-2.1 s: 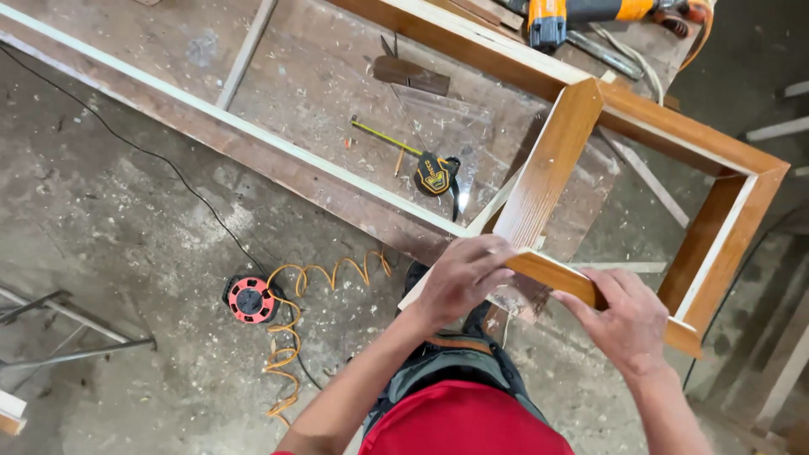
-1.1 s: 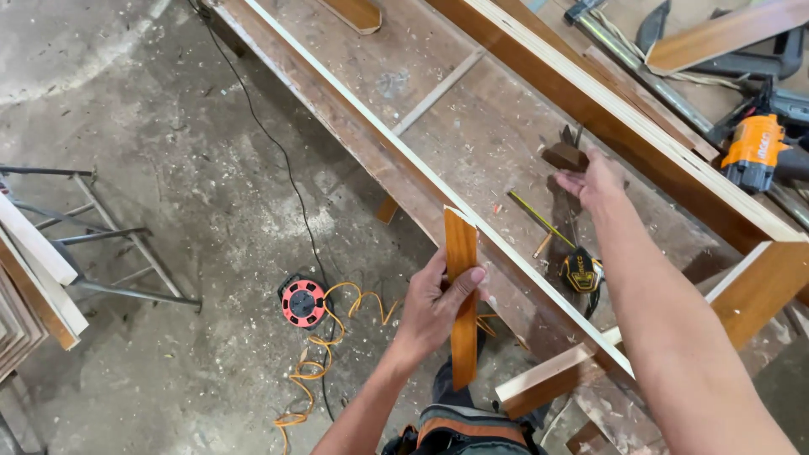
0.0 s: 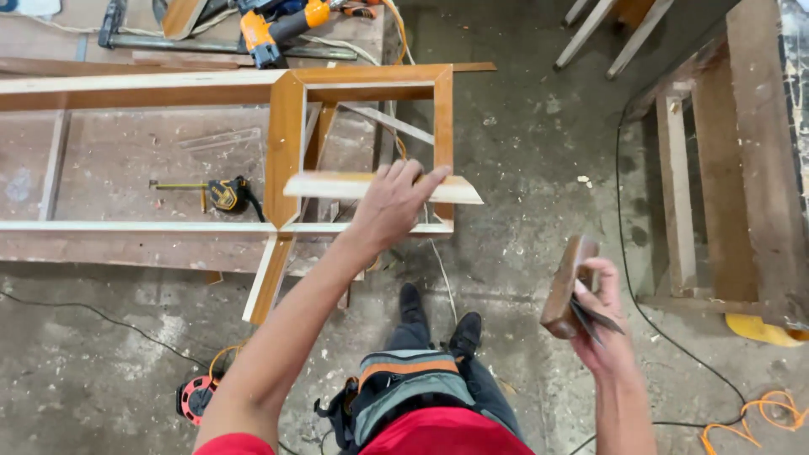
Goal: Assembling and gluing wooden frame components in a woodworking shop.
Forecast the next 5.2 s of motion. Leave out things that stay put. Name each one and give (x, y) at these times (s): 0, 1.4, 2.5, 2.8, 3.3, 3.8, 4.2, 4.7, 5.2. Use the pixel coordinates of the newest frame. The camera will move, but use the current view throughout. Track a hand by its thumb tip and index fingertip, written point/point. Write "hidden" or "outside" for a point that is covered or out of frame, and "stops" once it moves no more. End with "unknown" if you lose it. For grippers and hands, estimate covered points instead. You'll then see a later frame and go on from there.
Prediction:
short mitered wooden trim strip: (382, 188) (432, 60) (417, 64) (414, 67) (409, 63) stops
dark wooden hand plane: (570, 287) (583, 162) (485, 115) (484, 104) (480, 117) (477, 100) (486, 128) (482, 107) (482, 103)
left hand: (420, 196)/(443, 168) (573, 163)/(578, 120) (451, 79)/(437, 54) (451, 81)/(439, 66) (446, 81)/(428, 68) stops
right hand: (577, 292)/(590, 262) (603, 142)/(557, 162) (486, 99)/(477, 114) (483, 84)/(476, 102) (481, 98)/(473, 110) (481, 92)/(474, 107) (486, 104)/(480, 118) stops

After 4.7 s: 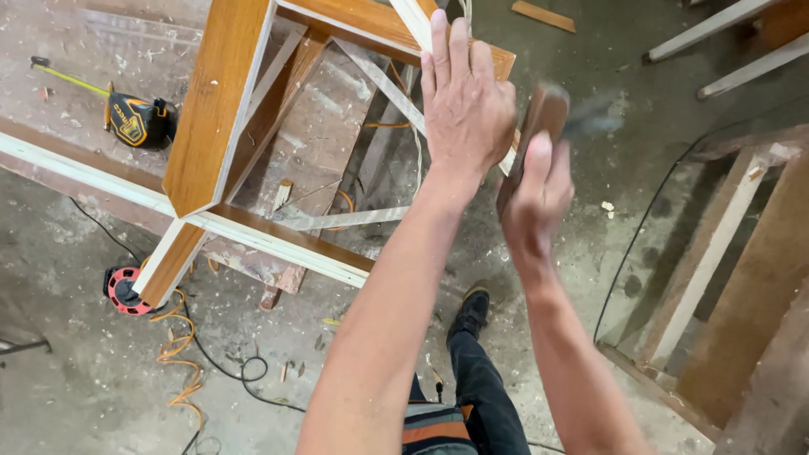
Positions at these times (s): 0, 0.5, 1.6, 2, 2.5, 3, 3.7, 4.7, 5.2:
short mitered wooden trim strip: (430, 44) (432, 50) (459, 52) (453, 59) (441, 65) (437, 52) (437, 59) (432, 66) (432, 59)
dark wooden hand plane: (533, 149) (537, 139) (535, 203) (530, 141) (529, 145) (531, 141) (521, 193) (540, 136) (520, 196)
right hand: (544, 144)/(525, 149) (542, 151)/(529, 156) (546, 191)/(527, 187) (541, 127)/(520, 133) (541, 135)/(520, 136) (544, 140)/(520, 136) (537, 168)/(519, 162) (546, 131)/(532, 132) (536, 188)/(526, 172)

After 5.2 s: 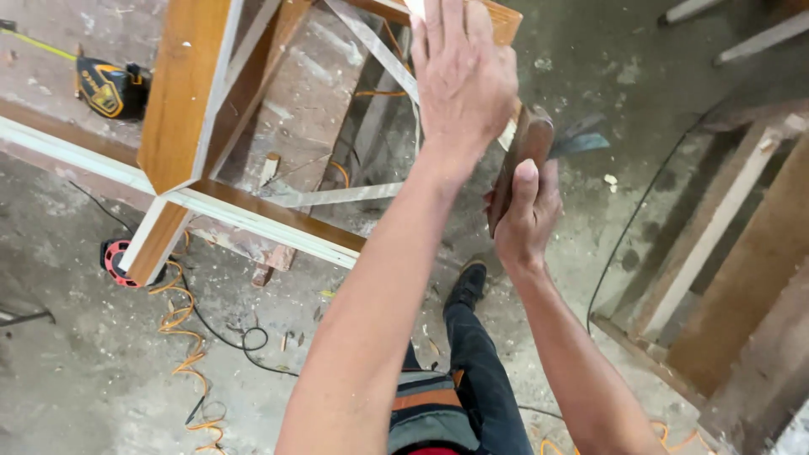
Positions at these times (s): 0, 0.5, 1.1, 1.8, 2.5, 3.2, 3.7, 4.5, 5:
short mitered wooden trim strip: (422, 13) (422, 21) (424, 17) (422, 16) (419, 14) (413, 11) (413, 11) outside outside
dark wooden hand plane: (520, 171) (528, 138) (539, 92) (515, 166) (533, 116) (537, 95) (534, 106) (697, 267) (54, 13)
left hand: (496, 42)/outside (496, 46)/(471, 3) (497, 50)/(477, 16) (496, 43)/(472, 1) (494, 46)/outside (494, 48)/(470, 15) (488, 45)/(468, 11) (414, 60)/(338, 19) outside
right hand: (537, 163)/(527, 144) (543, 124)/(529, 115) (545, 103)/(522, 101) (533, 132)/(514, 136) (540, 116)/(523, 123) (543, 101)/(526, 100) (541, 99)/(523, 110) (633, 277)/(648, 276) (41, 62)/(76, 31)

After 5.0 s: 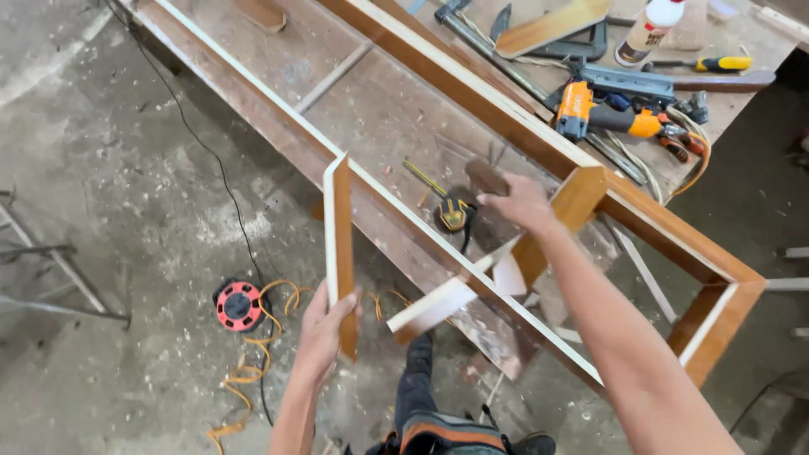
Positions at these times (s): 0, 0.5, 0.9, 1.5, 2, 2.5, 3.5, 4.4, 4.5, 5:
short mitered wooden trim strip: (340, 255) (383, 230) (594, 350) (592, 358) (590, 357) (600, 362) (599, 355) (584, 349) (585, 346) (584, 342)
dark wooden hand plane: (493, 182) (461, 180) stops
left hand: (354, 302)/(356, 286) (377, 269)/(381, 253) (563, 347)/(580, 331) (596, 364)/(583, 342) (595, 364)/(579, 341) (602, 365)/(586, 341) (601, 363)/(588, 337) (589, 367)/(588, 332) (578, 360)/(590, 318) (512, 305)/(545, 264)
right hand: (481, 203)/(495, 192) (469, 202)/(486, 172) (615, 379)/(634, 338) (608, 389)/(619, 360) (599, 387)/(615, 360) (601, 381)/(622, 357) (603, 377)/(625, 356) (591, 371)/(609, 350) (590, 371)/(608, 350) (589, 364)/(611, 347)

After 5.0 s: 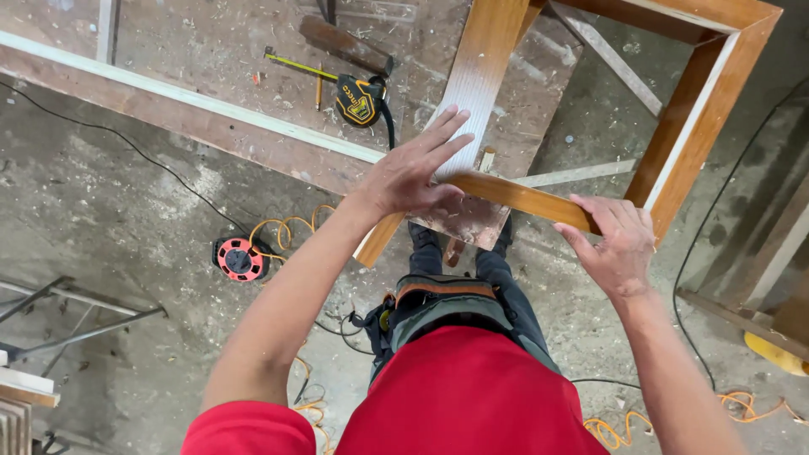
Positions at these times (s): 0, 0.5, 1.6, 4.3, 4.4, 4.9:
short mitered wooden trim strip: (544, 205) (536, 199) (539, 213) (538, 354) (557, 384) (749, 433)
wood glue bottle with red nozzle: hidden hidden outside outside (709, 169) hidden
left hand: (453, 198)/(470, 137) (453, 194)/(467, 131) (447, 208)/(469, 160) (499, 368)/(517, 303) (504, 400)/(534, 330) (698, 437)/(761, 377)
right hand: (554, 228)/(574, 199) (469, 194)/(483, 167) (545, 233)/(573, 209) (732, 74)/outside (657, 183)/(703, 96) unknown

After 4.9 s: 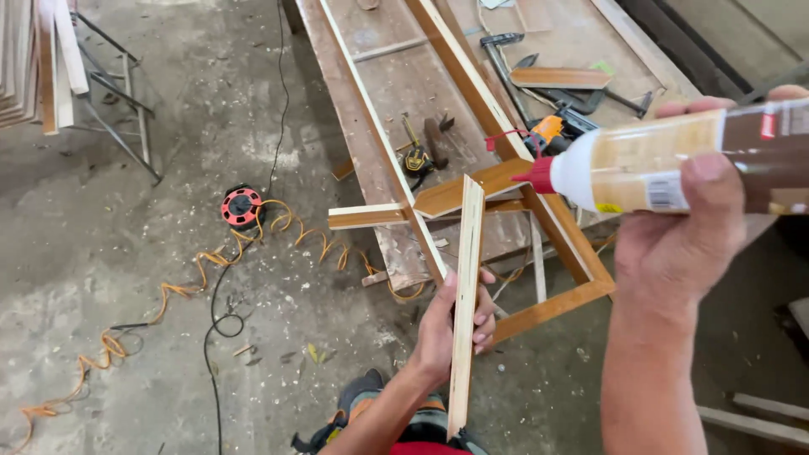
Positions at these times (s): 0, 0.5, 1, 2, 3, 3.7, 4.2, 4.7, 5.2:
short mitered wooden trim strip: (465, 307) (464, 302) (446, 294) (421, 301) (438, 297) (432, 301) (431, 303) (419, 308) (417, 306)
wood glue bottle with red nozzle: (689, 162) (682, 155) (657, 138) (650, 257) (639, 145) (635, 135) (621, 123) (580, 126) (598, 129)
left hand: (446, 271)/(491, 280) (446, 263)/(497, 275) (428, 255)/(484, 269) (402, 257)/(452, 264) (417, 264)/(473, 278) (411, 266)/(471, 278) (414, 264)/(468, 277) (407, 266)/(454, 283) (405, 263)/(452, 281)
right hand: (696, 163)/(747, 107) (693, 146)/(711, 97) (637, 130)/(659, 96) (524, 221)/(586, 197) (662, 144)/(671, 106) (652, 131)/(687, 113) (557, 128)/(674, 67) (502, 162)/(598, 82) (555, 123)/(570, 88)

